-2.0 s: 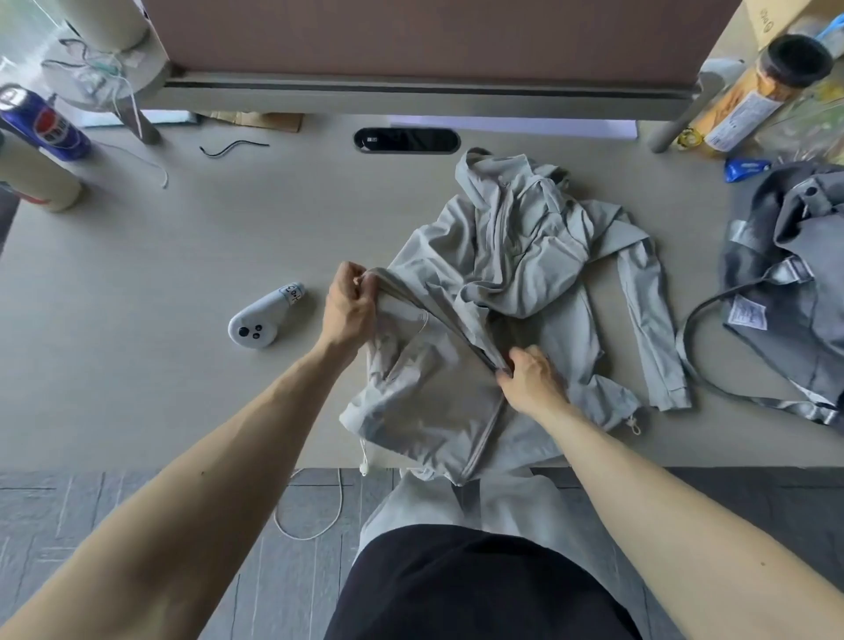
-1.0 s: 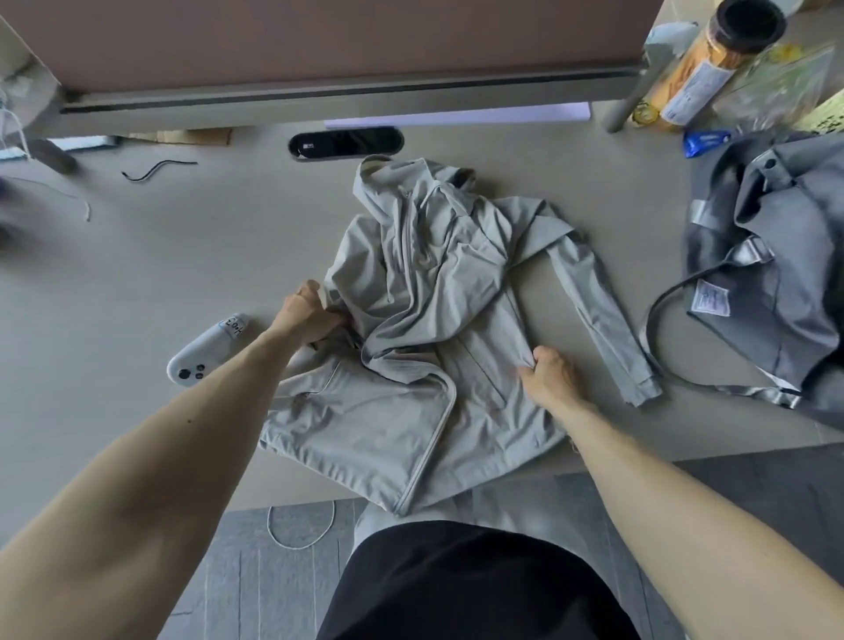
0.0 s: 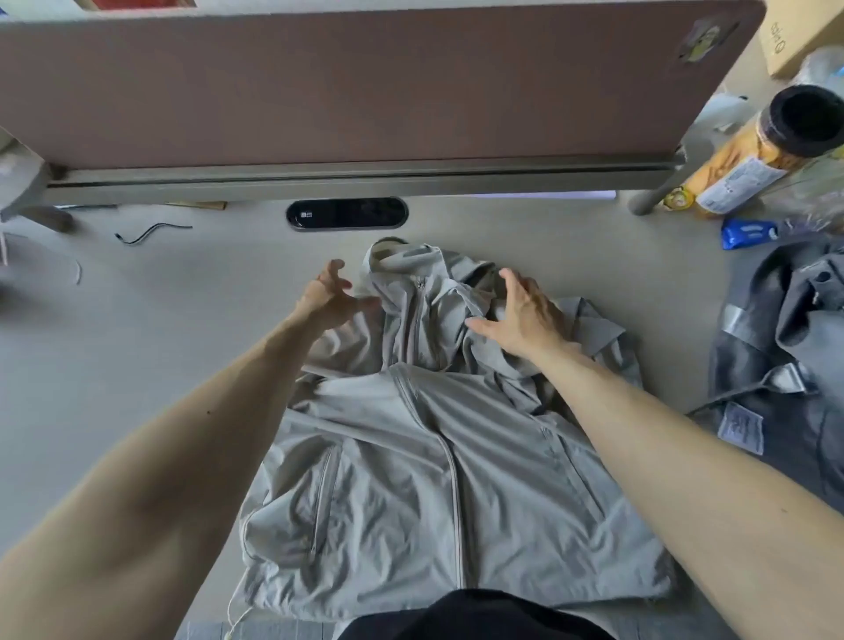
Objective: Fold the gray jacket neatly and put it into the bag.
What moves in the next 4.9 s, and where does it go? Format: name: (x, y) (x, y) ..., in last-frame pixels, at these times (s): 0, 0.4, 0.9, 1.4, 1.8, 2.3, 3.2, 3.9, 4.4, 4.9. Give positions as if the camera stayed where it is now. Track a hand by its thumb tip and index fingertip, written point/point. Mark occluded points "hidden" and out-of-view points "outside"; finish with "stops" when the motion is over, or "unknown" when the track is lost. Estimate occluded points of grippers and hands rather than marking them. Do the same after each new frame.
gray hooded jacket: (448, 429) (448, 402) (446, 391) (440, 408) (468, 426) (460, 433) (466, 421) (469, 459) (451, 465) (384, 435)
left hand: (379, 299)/(344, 266) (390, 228)/(377, 243) (353, 234)/(355, 236) (354, 356)/(327, 372) (317, 345)/(296, 351) (343, 362)/(337, 381) (340, 394)/(331, 390) (297, 378)/(295, 364) (189, 277)/(185, 324) (91, 242)/(86, 228)
right hand: (469, 321)/(506, 270) (493, 250)/(502, 250) (496, 283)/(514, 229) (442, 399)/(452, 388) (518, 397)/(525, 391) (432, 415)/(436, 399) (486, 408)/(476, 366) (564, 385)/(535, 356) (517, 398)/(502, 359) (436, 430)/(445, 397)

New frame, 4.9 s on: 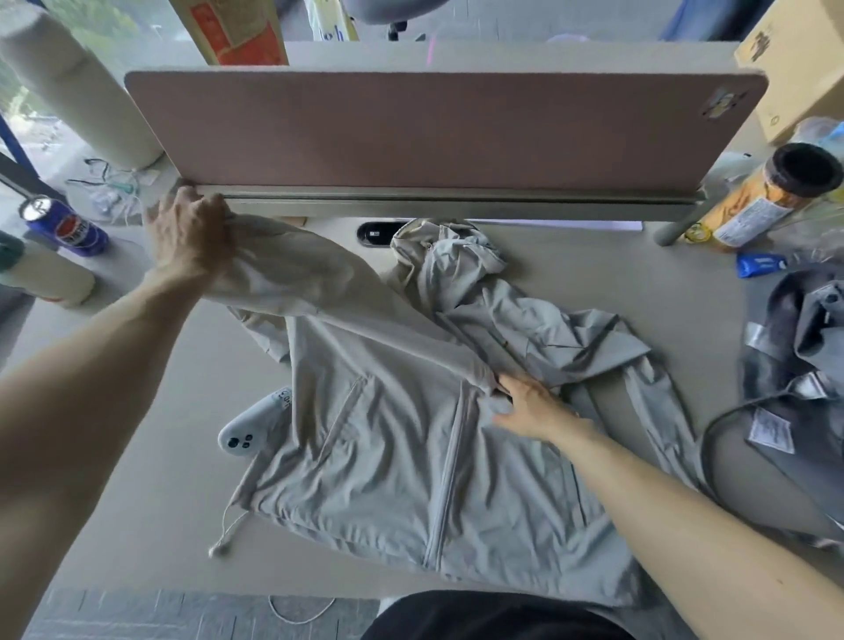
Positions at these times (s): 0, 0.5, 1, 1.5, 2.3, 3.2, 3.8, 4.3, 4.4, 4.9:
gray hooded jacket: (455, 409) (464, 404) (472, 397) (498, 376) (551, 376) (491, 402) (484, 419) (484, 437) (479, 427) (491, 414)
left hand: (225, 234)/(222, 223) (447, 322)/(443, 305) (473, 285)/(468, 291) (464, 219)/(460, 232) (561, 259)/(553, 264) (430, 471)/(419, 434) (379, 584)/(371, 505) (338, 596)/(349, 589) (363, 519)/(366, 518) (392, 389)/(392, 359)
right hand: (492, 418)/(497, 391) (608, 380)/(619, 356) (664, 385)/(676, 398) (816, 334)/outside outside (592, 507)/(593, 487) (616, 573)/(619, 564) (631, 597)/(621, 598) (594, 566)/(585, 537) (508, 546)/(493, 493)

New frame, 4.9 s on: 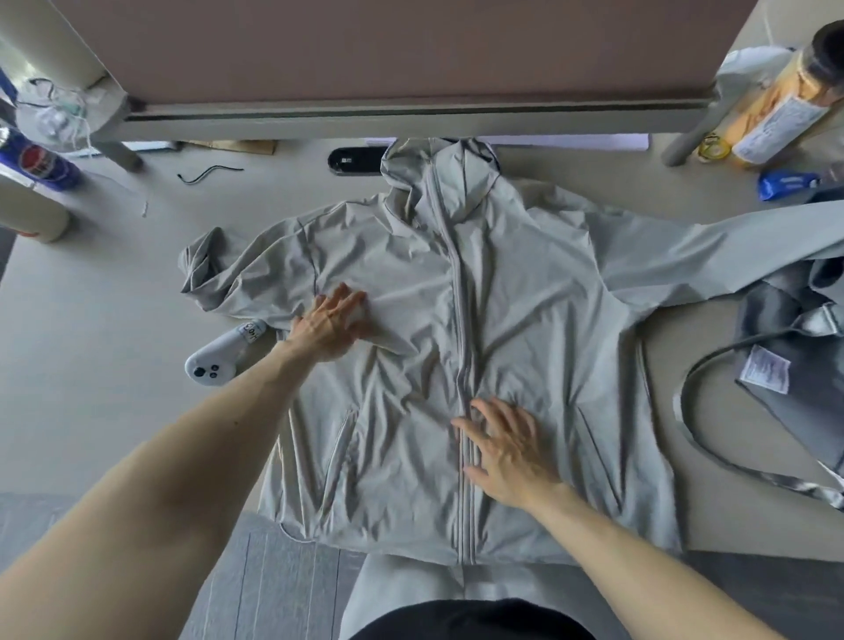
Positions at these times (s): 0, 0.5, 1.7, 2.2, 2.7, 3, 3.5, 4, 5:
gray hooded jacket: (462, 350) (454, 339) (454, 328) (445, 317) (421, 307) (408, 297) (409, 293) (390, 292) (301, 290)
left hand: (360, 323)/(362, 294) (392, 271)/(379, 246) (377, 222)/(366, 192) (215, 272)/(203, 267) (114, 267)/(118, 280) (117, 263)/(111, 272) (102, 299)/(108, 283) (39, 309)/(1, 324) (33, 211)/(32, 182)
right hand: (469, 478)/(458, 427) (463, 309)/(460, 293) (498, 212)/(519, 189) (318, 282)/(317, 248) (317, 283)/(321, 242) (316, 283)/(323, 243) (315, 284)/(325, 245) (311, 285)/(327, 250) (80, 242)/(114, 245)

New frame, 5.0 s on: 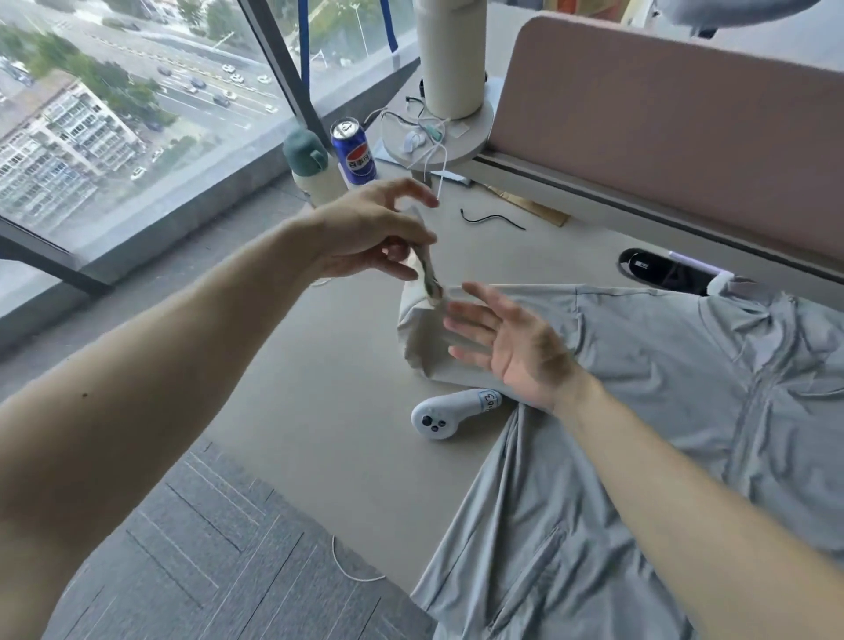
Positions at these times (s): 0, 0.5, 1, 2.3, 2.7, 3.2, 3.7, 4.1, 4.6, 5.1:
gray hooded jacket: (699, 462) (805, 572) (780, 572) (696, 538) (709, 550) (818, 573) outside outside outside outside
left hand: (431, 242)/(437, 213) (842, 354)/(828, 305) (768, 374)/(770, 365) (625, 437)/(631, 393) (682, 475)/(682, 424) outside outside outside unknown
right hand: (475, 296)/(458, 289) outside/(775, 317) outside outside outside outside outside outside unknown

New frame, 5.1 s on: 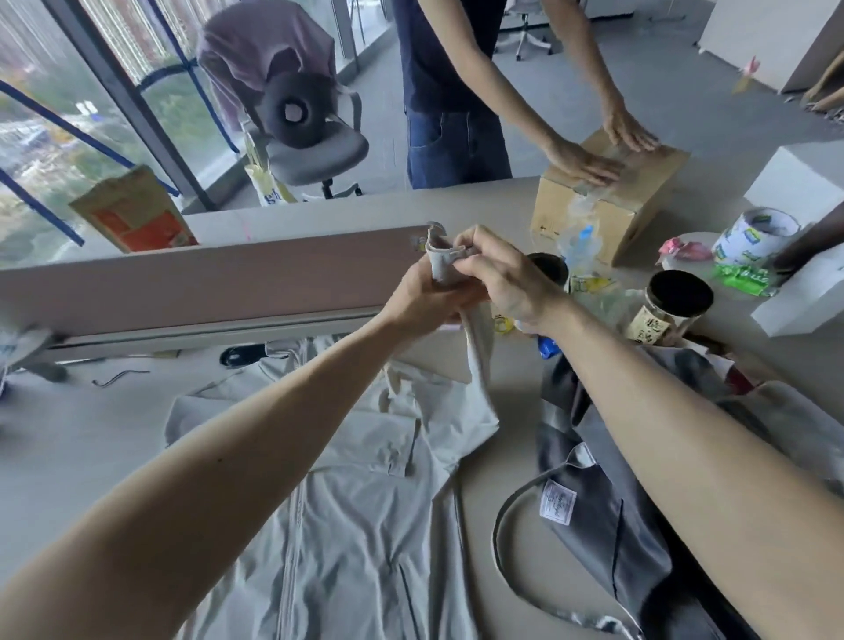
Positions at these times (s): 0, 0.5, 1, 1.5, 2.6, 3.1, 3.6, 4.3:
gray hooded jacket: (323, 495) (281, 519) (290, 519) (292, 517) (290, 524) (278, 549) (259, 590) outside
left hand: (478, 293)/(472, 275) (231, 377)/(251, 368) (204, 434)/(202, 442) (195, 452)/(187, 443) (221, 515)/(210, 461) outside outside outside
right hand: (457, 263)/(450, 265) (387, 400)/(393, 372) (393, 478)/(392, 446) (362, 489)/(360, 453) (355, 539)/(370, 495) outside outside (425, 636)/outside

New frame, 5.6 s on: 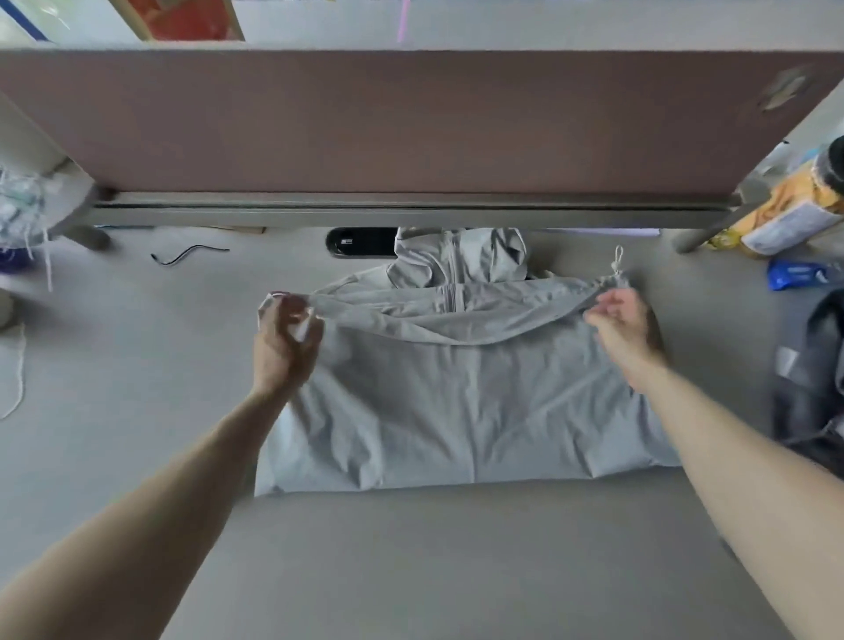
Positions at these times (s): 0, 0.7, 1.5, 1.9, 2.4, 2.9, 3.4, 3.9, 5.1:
gray hooded jacket: (462, 376) (460, 364) (499, 452) (493, 467) (492, 462) (492, 465) (494, 470) (493, 474) (480, 463)
left hand: (320, 319)/(310, 311) (412, 333)/(398, 298) (425, 470)/(402, 417) (370, 491)/(344, 440) (374, 432)/(357, 385) (379, 443)/(356, 393) (384, 537)/(364, 479) (338, 499)/(281, 463) (331, 486)/(310, 424)
right hand: (582, 317)/(592, 303) (495, 330)/(494, 298) (565, 459)/(573, 417) (621, 489)/(637, 450) (586, 442)/(604, 404) (598, 461)/(613, 421) (601, 546)/(614, 504) (618, 540)/(633, 496) (504, 458)/(518, 414)

